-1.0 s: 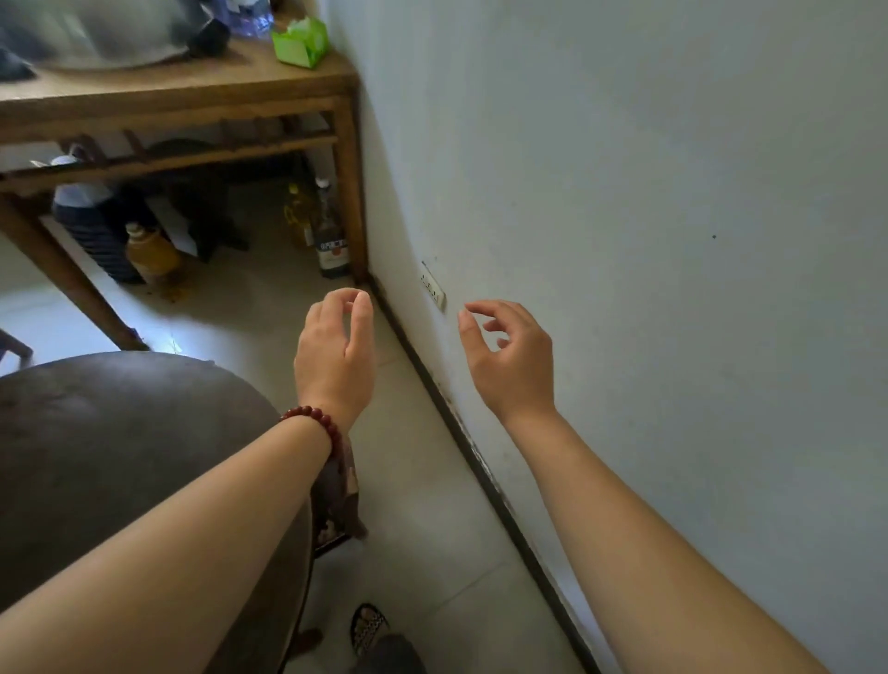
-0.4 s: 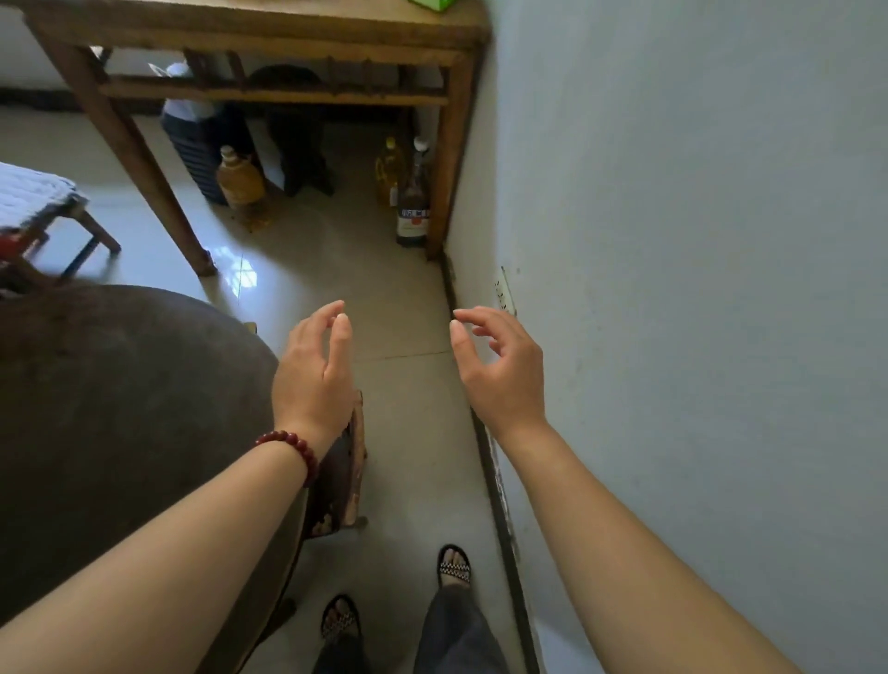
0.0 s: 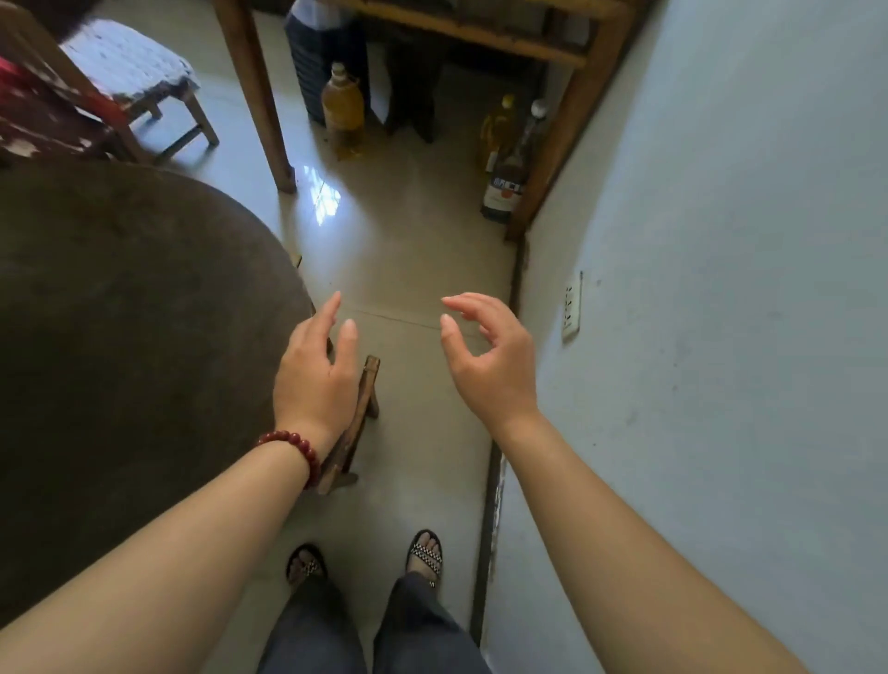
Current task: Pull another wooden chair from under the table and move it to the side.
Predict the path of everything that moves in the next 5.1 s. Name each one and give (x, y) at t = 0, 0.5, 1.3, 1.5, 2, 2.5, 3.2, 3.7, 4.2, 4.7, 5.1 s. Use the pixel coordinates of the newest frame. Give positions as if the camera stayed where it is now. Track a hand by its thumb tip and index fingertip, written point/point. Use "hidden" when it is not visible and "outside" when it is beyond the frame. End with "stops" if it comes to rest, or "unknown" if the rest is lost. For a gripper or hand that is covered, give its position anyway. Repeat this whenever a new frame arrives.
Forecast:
small dark brown wooden chair with chipped seat: (352, 428) (352, 428) (352, 428) (341, 411) (343, 409) (396, 382) (423, 260) (416, 209) (361, 159) (299, 143) (237, 134)
left hand: (345, 318)/(337, 289) (339, 389)/(313, 360) (361, 444)/(336, 409) (360, 439)/(344, 421) (363, 440)/(356, 410) (418, 421)/(419, 388) (458, 255)/(469, 229) (438, 160)/(448, 144) (357, 74)/(369, 58) (292, 37)/(302, 20) (211, 8)/outside
right hand: (446, 318)/(444, 302) (408, 348)/(399, 329) (385, 382)/(359, 370) (373, 387)/(354, 379) (377, 398)/(364, 390) (449, 382)/(435, 374) (496, 226)/(488, 214) (475, 141)/(469, 127) (389, 61)/(388, 52) (326, 25)/(318, 8) outside

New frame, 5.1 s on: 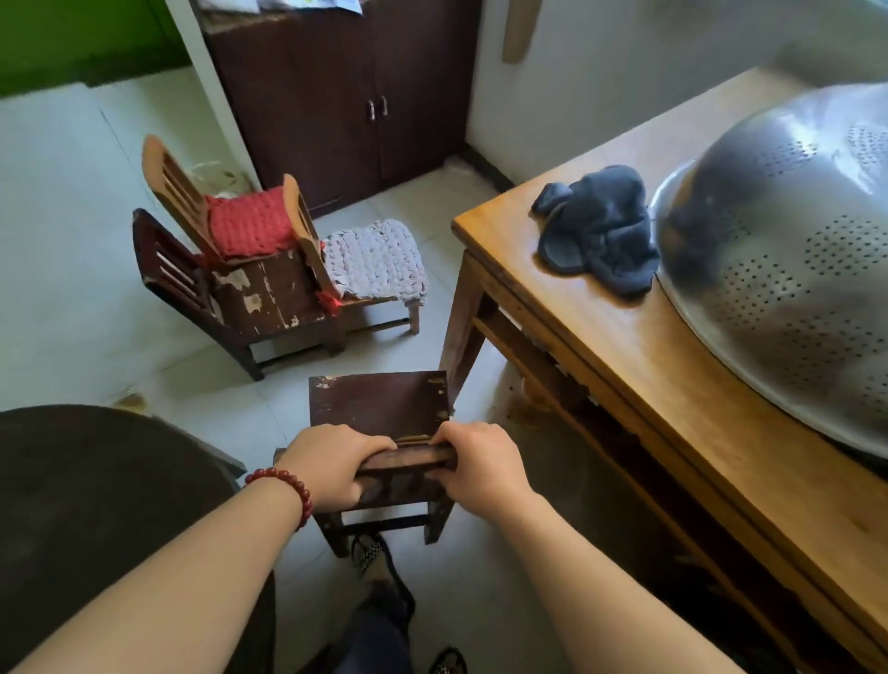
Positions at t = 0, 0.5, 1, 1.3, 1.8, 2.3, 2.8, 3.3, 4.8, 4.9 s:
small dark brown wooden chair with chipped seat: (387, 429) (342, 331) (353, 273) (360, 237) (382, 183) (389, 102) (390, 27) (396, 22) (345, 133) (344, 136)
left hand: (364, 475)/(400, 450) (323, 363)/(357, 341) (328, 297)/(363, 284) (331, 256)/(364, 242) (364, 168)/(383, 158) (389, 74)/(393, 56) (392, 3)/outside (380, 27)/(398, 20) (334, 149)/(343, 143) (332, 154)/(342, 148)
right hand: (426, 470)/(429, 449) (381, 361)/(385, 349) (387, 299)/(388, 286) (392, 260)/(396, 247) (414, 172)/(419, 163) (425, 74)/(431, 59) (426, 8)/outside (414, 34)/(419, 18) (360, 152)/(357, 141) (358, 154)/(355, 145)

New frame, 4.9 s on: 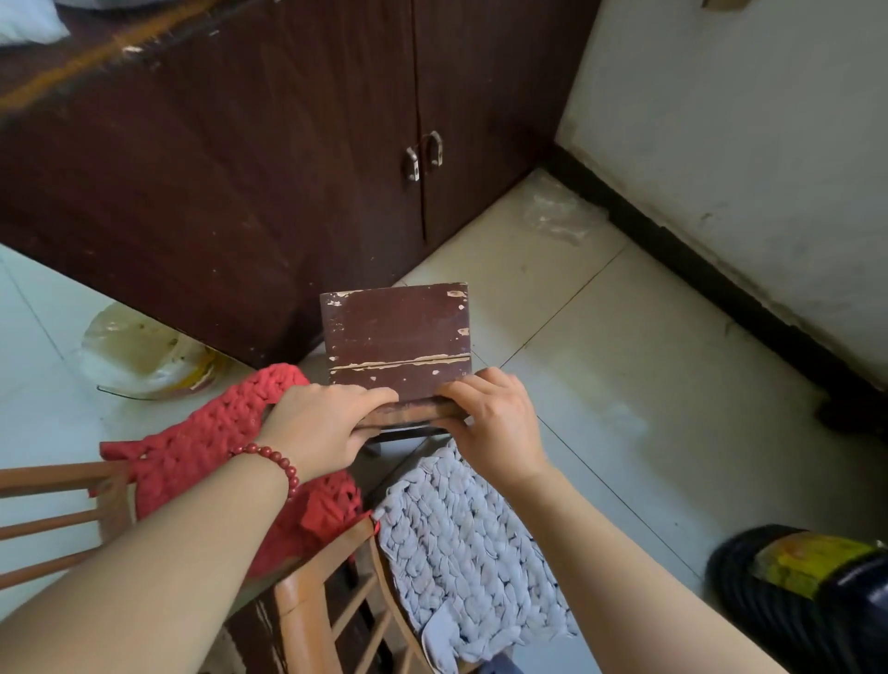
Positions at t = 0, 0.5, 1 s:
small dark brown wooden chair with chipped seat: (398, 359) (390, 367) (382, 376)
left hand: (379, 425)/(399, 391) (365, 450)/(388, 417) (383, 458)/(381, 417)
right hand: (447, 415)/(439, 398) (430, 435)/(428, 421) (421, 453)/(425, 411)

